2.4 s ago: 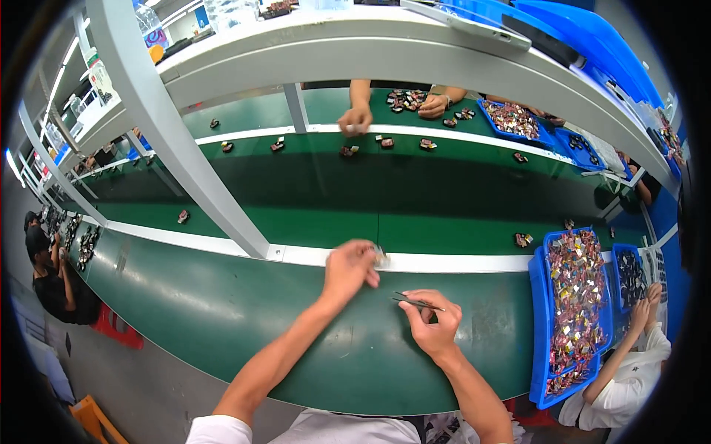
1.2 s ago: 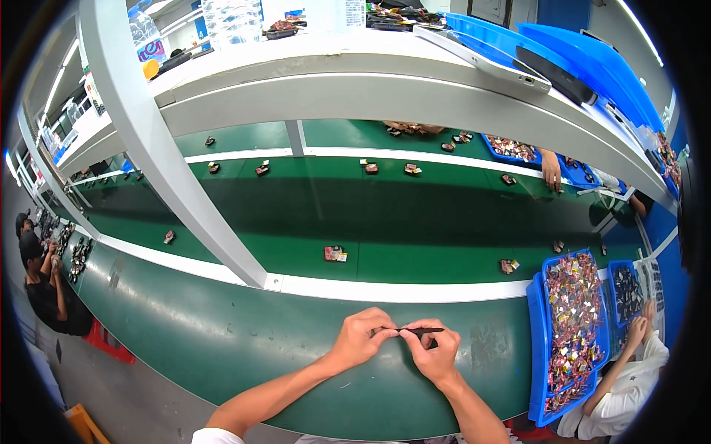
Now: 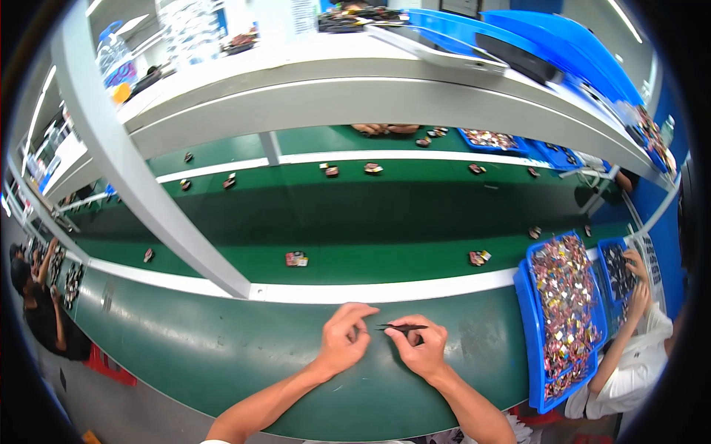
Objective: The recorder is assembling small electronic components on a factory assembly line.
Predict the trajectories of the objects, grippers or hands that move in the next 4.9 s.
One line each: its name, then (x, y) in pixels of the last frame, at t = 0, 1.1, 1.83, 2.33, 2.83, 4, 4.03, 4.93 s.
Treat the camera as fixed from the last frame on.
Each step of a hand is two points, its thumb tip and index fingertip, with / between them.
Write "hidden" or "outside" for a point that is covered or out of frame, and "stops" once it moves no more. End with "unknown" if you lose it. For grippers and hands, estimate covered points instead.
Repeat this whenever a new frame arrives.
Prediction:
small black electronic module with battery: (479, 258) (467, 264) (364, 330) (361, 330) (365, 329) (369, 329) stops
left hand: (364, 327)/(374, 312) (441, 256)/(434, 260) (368, 324)/(368, 320) (370, 325)/(371, 321) stops

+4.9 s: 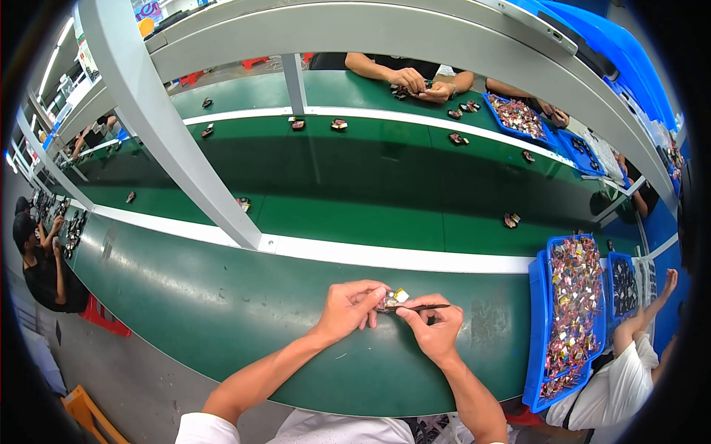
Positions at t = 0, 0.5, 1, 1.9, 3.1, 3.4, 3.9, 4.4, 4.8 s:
black tweezers: (422, 307) (420, 306) (419, 309) (414, 314) (418, 295) (410, 297) (406, 299) stops
small black electronic module with battery: (392, 300) (392, 301) (392, 298) (392, 301) (344, 213) (325, 210) (294, 204) stops
small black electronic module with battery: (511, 221) (511, 221) (511, 221) (511, 221) (511, 221) (511, 221) (475, 216) (467, 218) (432, 256)
left hand: (381, 291)/(389, 291) (382, 294)/(389, 293) (380, 291)/(386, 290) (380, 290)/(387, 291) (346, 214)/(343, 210) (356, 188)/(350, 173) (454, 205)/(448, 209) (445, 211)/(434, 215) (388, 239)/(384, 241)
right hand: (401, 309)/(408, 306) (400, 308)/(407, 303) (397, 310)/(406, 306) (396, 314)/(402, 311) (404, 295)/(412, 290) (400, 295)/(408, 291) (395, 298)/(403, 294) (393, 299)/(402, 295) (391, 302)/(399, 299)

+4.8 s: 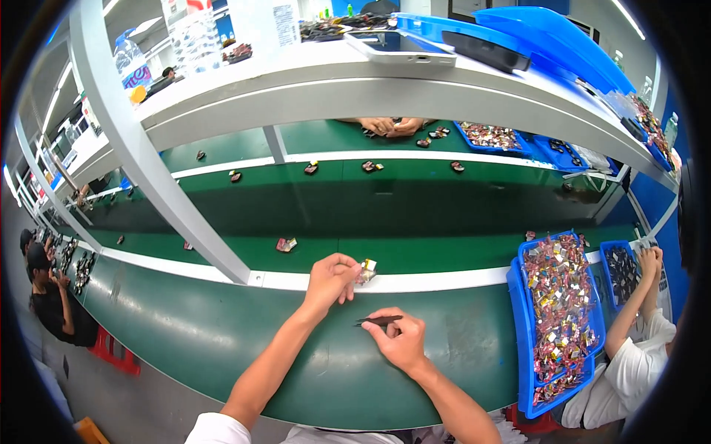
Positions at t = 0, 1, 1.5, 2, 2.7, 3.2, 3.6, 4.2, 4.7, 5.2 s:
black tweezers: (380, 320) (395, 321) (398, 316) (398, 316) (398, 323) (395, 326) (393, 327) (386, 333) (382, 338) (395, 316)
small black electronic module with battery: (366, 271) (352, 311) (356, 314) (358, 314) (359, 317) (361, 317) (363, 321) (363, 318) (363, 320) (346, 252)
left hand: (361, 267)/(358, 269) (356, 310)/(356, 309) (358, 314)/(359, 310) (358, 315)/(359, 309) (356, 310)/(366, 311) (355, 311)/(365, 310) (357, 314)/(366, 313) (354, 312)/(363, 310) (360, 319)/(364, 310) (346, 251)/(342, 248)
right hand: (368, 323)/(375, 320) (378, 323)/(384, 319) (381, 321)/(387, 315) (379, 320)/(384, 316) (378, 324)/(385, 322) (375, 327)/(380, 325) (373, 330)/(381, 325) (369, 332)/(374, 329) (366, 333)/(368, 333) (380, 316)/(385, 311)

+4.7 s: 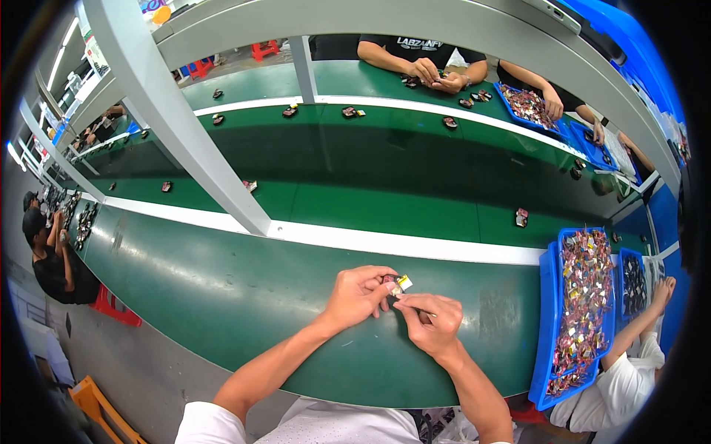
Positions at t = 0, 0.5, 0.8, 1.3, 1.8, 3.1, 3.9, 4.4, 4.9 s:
black tweezers: (418, 310) (434, 287) (443, 279) (441, 285) (434, 284) (435, 287) (443, 279) (439, 279) (435, 282)
small black electronic module with battery: (397, 286) (369, 215) (268, 199) stops
left hand: (392, 284)/(397, 275) (383, 206)/(378, 202) (386, 254)/(391, 243) (407, 287)/(407, 284) (409, 290)/(407, 283) (407, 290)/(407, 284) (395, 276)/(400, 265) stops
right hand: (400, 302)/(404, 303) (417, 284)/(425, 280) (430, 279)/(436, 275) (428, 285)/(435, 283) (425, 287)/(432, 283) (423, 288)/(432, 287) (432, 281)/(437, 277) (428, 282)/(433, 276) (423, 284)/(429, 279)

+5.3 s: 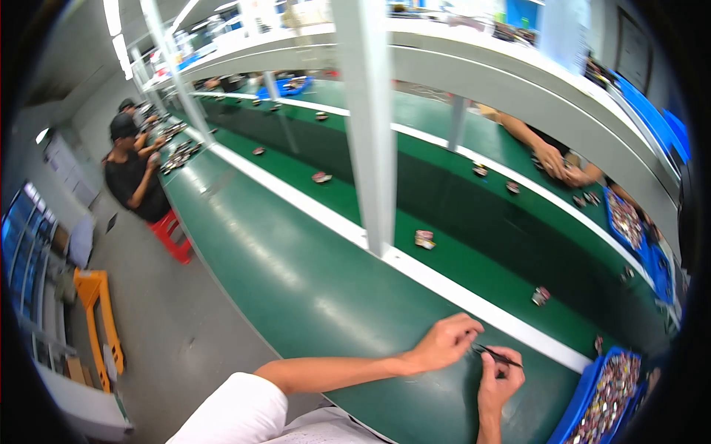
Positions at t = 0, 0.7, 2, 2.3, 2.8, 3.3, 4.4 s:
small black electronic module with battery: (540, 296) (531, 291) (481, 340) (475, 346) (479, 346) (482, 350) (484, 350)
left hand: (471, 333)/(477, 327) (523, 272)/(525, 268) (464, 322)/(463, 322) (462, 333)/(458, 334) (465, 338)/(462, 336) (467, 343)/(472, 338) (469, 343)/(473, 339)

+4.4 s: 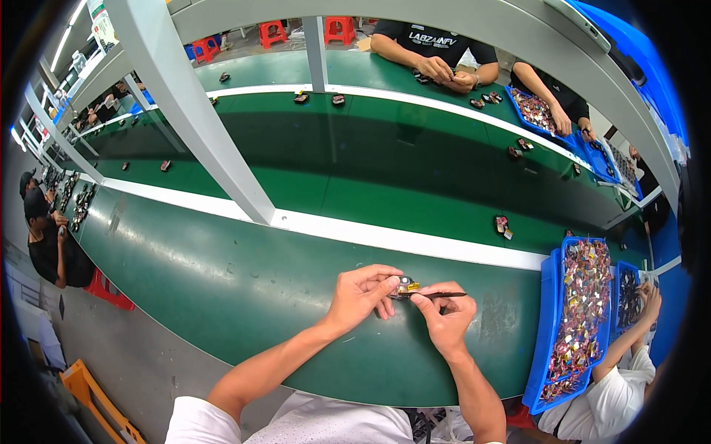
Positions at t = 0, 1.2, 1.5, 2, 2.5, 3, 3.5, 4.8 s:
black tweezers: (438, 294) (433, 299) (430, 303) (424, 311) (430, 289) (417, 291) (421, 288) (440, 282)
small black electronic module with battery: (404, 287) (401, 286) (402, 287) (402, 287) (367, 201) (330, 186) stops
small black electronic module with battery: (502, 226) (502, 226) (502, 226) (502, 226) (502, 226) (501, 229) (499, 244) (415, 286)
left hand: (394, 280)/(400, 274) (391, 276)/(397, 273) (393, 277)/(399, 274) (395, 286)/(398, 276) (359, 194)/(358, 192) (454, 205)/(454, 197) (434, 217)/(428, 216) (398, 278)/(397, 271)
right hand: (414, 294)/(422, 291) (409, 297)/(418, 292) (409, 300)/(416, 298) (404, 303)/(408, 303) (417, 284)/(425, 283) (407, 290)/(415, 287) (407, 290)/(415, 283) (420, 286)/(426, 281)

